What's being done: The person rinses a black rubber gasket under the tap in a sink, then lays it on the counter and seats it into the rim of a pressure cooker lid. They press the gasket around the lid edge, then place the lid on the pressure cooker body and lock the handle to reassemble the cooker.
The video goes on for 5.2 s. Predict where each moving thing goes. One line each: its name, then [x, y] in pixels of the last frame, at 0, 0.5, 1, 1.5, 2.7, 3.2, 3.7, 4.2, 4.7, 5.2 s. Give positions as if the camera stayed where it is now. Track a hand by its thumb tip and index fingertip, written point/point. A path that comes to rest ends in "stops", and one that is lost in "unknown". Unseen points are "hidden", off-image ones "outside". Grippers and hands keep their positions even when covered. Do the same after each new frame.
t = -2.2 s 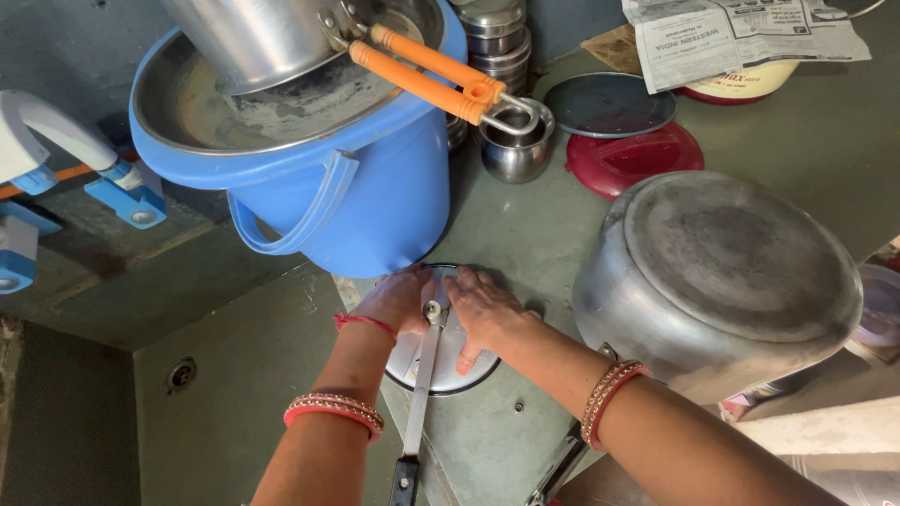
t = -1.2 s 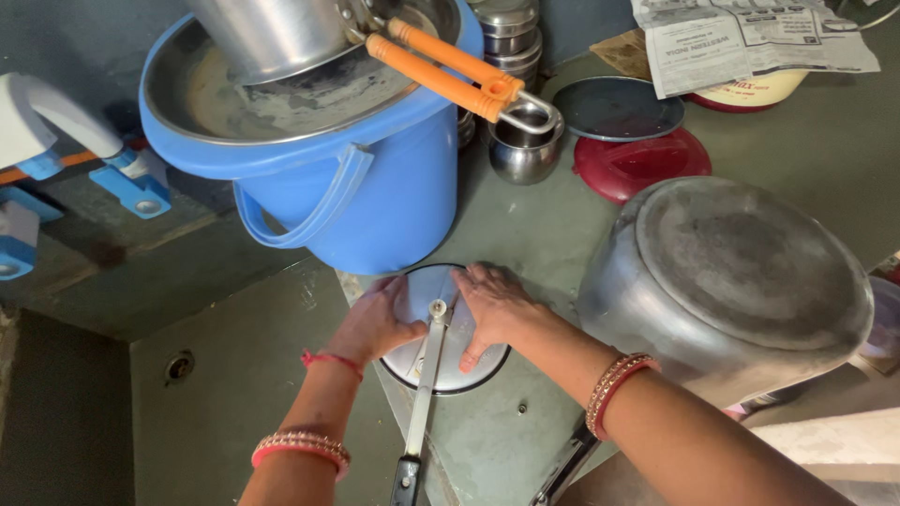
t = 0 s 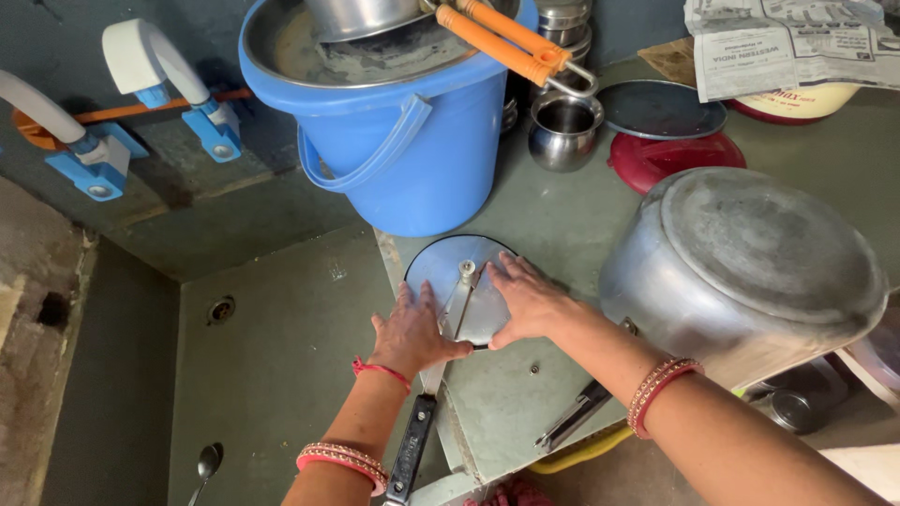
metal cooker whistle weight: hidden hidden [548, 299] [553, 300] [459, 266] [460, 283] [459, 276] [467, 277] [467, 277] [460, 273]
small metal nut: [534, 368] [534, 368] [534, 368] [534, 368] [411, 281] [417, 272] [418, 265] [458, 249] [461, 245] [464, 263]
left hand: [471, 360]/[420, 279] [471, 359]/[413, 276] [457, 340]/[434, 330] [509, 344]/[510, 339] [412, 283]/[421, 275] [423, 275]/[427, 267] [439, 261]/[441, 256] [446, 247]/[444, 234] [452, 255]/[451, 241] [474, 294]/[457, 258]
right hand: [498, 351]/[493, 262] [499, 352]/[495, 262] [548, 289]/[536, 289] [560, 310]/[547, 286] [461, 285]/[451, 240] [464, 290]/[456, 263] [462, 309]/[457, 243] [468, 251]/[458, 235] [468, 249]/[460, 238] [474, 259]/[465, 252]

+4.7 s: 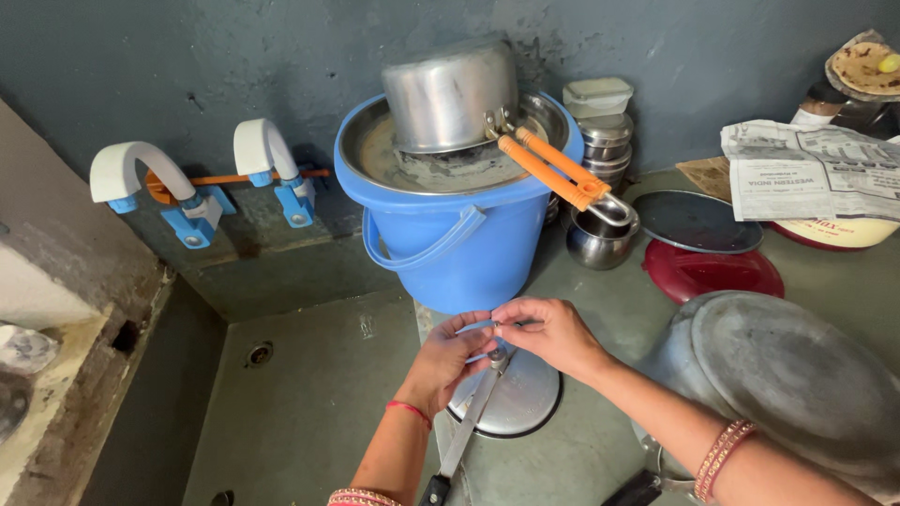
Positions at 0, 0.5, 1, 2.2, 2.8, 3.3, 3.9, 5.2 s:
small metal nut: [496, 325] [495, 340] stops
left hand: [487, 333]/[487, 318] [502, 372]/[490, 334] [502, 365]/[487, 336] stops
right hand: [503, 331]/[497, 319] [506, 338]/[498, 330] [499, 342]/[491, 335] [499, 341]/[489, 337] [498, 348]/[488, 343] [496, 347]/[486, 339] [496, 343]/[488, 339] [499, 338]/[491, 333]

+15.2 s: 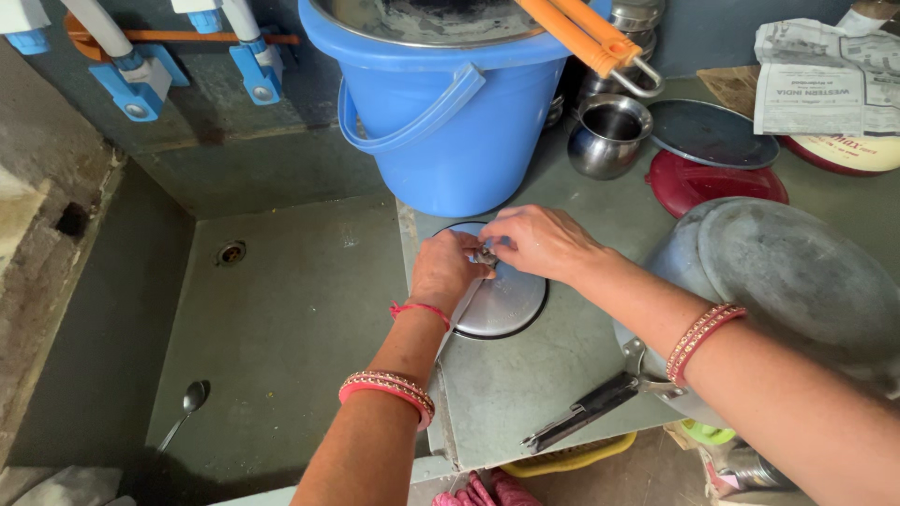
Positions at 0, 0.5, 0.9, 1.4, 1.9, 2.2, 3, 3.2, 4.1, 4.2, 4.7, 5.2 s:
left hand: [490, 279]/[479, 245] [491, 280]/[480, 248] [492, 279]/[481, 251] [491, 279]/[480, 245] [490, 276]/[478, 243] [489, 273]/[490, 234] [480, 266]/[464, 233] [482, 263]/[461, 234] [487, 251]/[494, 242] [487, 252]/[494, 244] [484, 247]/[494, 244] [494, 256]/[503, 233]
right hand: [497, 248]/[489, 239] [490, 254]/[499, 245] [496, 255]/[488, 250] [497, 255]/[490, 248] [492, 255]/[492, 248] [496, 254]/[492, 245] [483, 257]/[490, 247] [483, 259]/[492, 247] [471, 269]/[494, 250] [469, 270]/[496, 249] [472, 262]/[492, 246] [477, 277]/[491, 260]

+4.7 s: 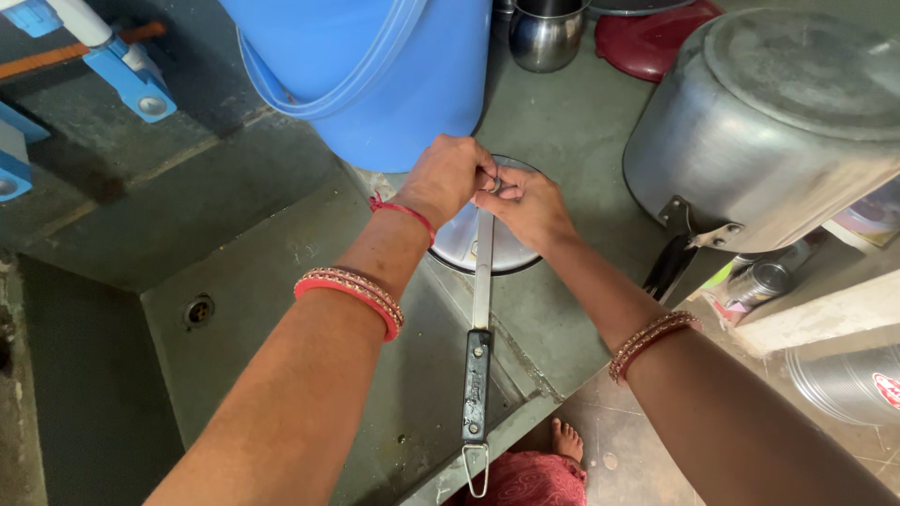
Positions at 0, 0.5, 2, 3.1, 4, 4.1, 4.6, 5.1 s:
left hand: [483, 180]/[491, 173] [499, 184]/[496, 157] [483, 167]/[476, 156] [479, 174]/[487, 172] [495, 175]/[486, 159] [488, 174]/[492, 175] [484, 175]/[490, 177] [485, 178]/[483, 167]

